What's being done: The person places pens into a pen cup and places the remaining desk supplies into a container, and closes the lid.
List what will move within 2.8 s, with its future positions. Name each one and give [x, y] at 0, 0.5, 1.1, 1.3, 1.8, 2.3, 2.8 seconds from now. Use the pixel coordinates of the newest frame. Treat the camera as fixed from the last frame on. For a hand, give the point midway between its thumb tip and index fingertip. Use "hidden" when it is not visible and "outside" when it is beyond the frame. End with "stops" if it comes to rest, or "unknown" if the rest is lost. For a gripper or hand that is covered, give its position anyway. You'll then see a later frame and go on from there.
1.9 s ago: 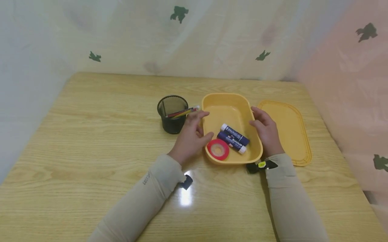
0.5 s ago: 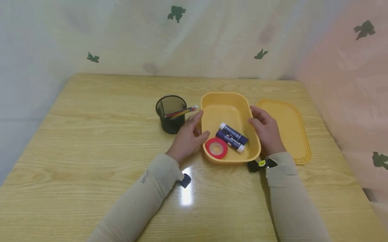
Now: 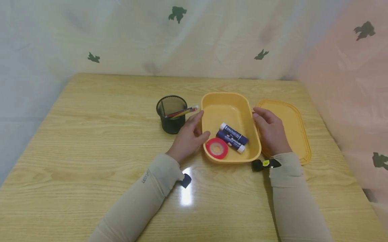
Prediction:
right hand: [254, 110] [258, 115] [267, 115] [271, 115] [279, 116] [283, 117] [291, 119]

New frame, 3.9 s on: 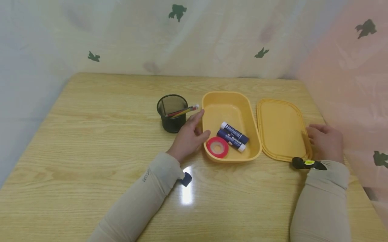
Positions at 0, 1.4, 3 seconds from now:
right hand: [307, 126] [309, 138] unknown

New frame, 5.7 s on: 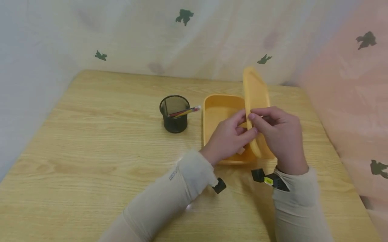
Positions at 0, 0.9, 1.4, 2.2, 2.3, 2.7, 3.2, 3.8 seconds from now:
yellow plastic container lid: [259, 112] [253, 116] [253, 113] [247, 112] [245, 112] [242, 112] [238, 119] [233, 124]
left hand: [260, 122] [247, 123] [245, 123] [225, 117] [223, 117] [217, 118] [213, 121] [209, 123]
right hand: [251, 113] [268, 112] [272, 113] [269, 113] [268, 113] [266, 113] [263, 115] [257, 120]

